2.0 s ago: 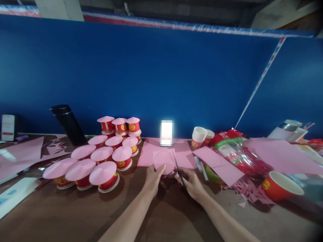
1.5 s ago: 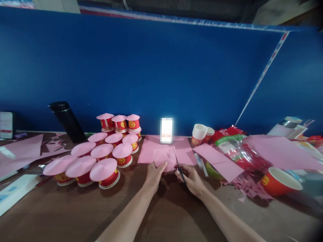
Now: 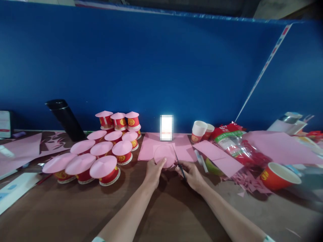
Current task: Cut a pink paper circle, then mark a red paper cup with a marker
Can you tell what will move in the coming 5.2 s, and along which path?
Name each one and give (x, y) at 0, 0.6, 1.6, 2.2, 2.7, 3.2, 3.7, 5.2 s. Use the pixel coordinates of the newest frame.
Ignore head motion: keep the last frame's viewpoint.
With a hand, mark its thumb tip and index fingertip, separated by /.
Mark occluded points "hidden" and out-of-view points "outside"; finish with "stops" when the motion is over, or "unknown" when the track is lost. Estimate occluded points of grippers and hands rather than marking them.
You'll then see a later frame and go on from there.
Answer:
right hand: (176, 169)/(174, 165) (176, 169)/(175, 166) (176, 169)/(174, 165) (177, 167)/(175, 165) (181, 165)/(185, 164) (181, 165)/(189, 170) (181, 165)/(188, 170) (183, 164)/(183, 161)

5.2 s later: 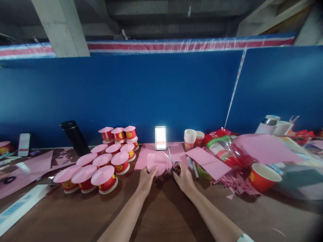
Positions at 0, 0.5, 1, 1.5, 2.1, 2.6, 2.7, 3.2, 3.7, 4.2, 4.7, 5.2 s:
right hand: (174, 170)/(174, 168) (172, 170)/(174, 167) (173, 169)/(174, 166) (173, 170)/(174, 162) (172, 170)/(174, 163) (172, 169)/(173, 162) (172, 168)/(173, 162) (171, 168)/(172, 162) (167, 173)/(168, 165) (166, 172)/(166, 167) stops

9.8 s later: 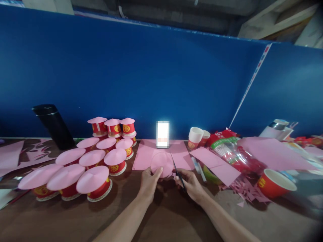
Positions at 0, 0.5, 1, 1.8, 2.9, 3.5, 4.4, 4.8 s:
black-handled scissors: (177, 173) (177, 173) (177, 173) (177, 173) (183, 169) stops
right hand: (175, 178)/(172, 172) (175, 178)/(172, 172) (174, 179)/(171, 172) (174, 178)/(171, 172) (179, 172)/(186, 176) (179, 171)/(183, 172) (182, 171)/(186, 175) (183, 172)/(187, 176)

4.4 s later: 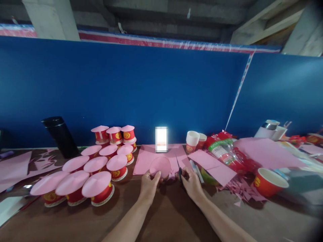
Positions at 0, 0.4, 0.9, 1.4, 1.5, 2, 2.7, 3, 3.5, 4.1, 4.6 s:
black-handled scissors: (180, 170) (179, 170) (180, 168) (179, 169) (179, 169) (178, 169) (178, 171) (179, 172) (177, 172) (176, 174) (176, 176)
right hand: (180, 174)/(184, 178) (181, 174)/(184, 178) (182, 174)/(182, 176) (181, 174)/(181, 175) (181, 174)/(181, 175) (180, 175)/(180, 169) (179, 176)/(178, 171) (178, 176)/(178, 170) (173, 177)/(174, 171) (173, 181)/(173, 174) (173, 182)/(171, 174)

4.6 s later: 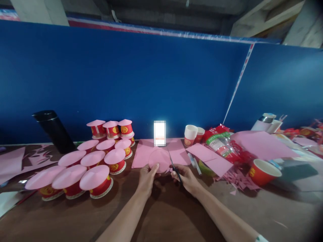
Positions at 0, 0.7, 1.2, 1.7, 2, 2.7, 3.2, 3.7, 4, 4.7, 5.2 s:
right hand: (172, 174)/(169, 167) (171, 174)/(169, 167) (171, 174)/(169, 168) (171, 174)/(169, 168) (171, 174)/(169, 168) (171, 174)/(169, 168) (171, 174)/(169, 168) (171, 174)/(169, 169) (171, 174)/(168, 169) (171, 174)/(169, 169) (174, 168)/(182, 170)

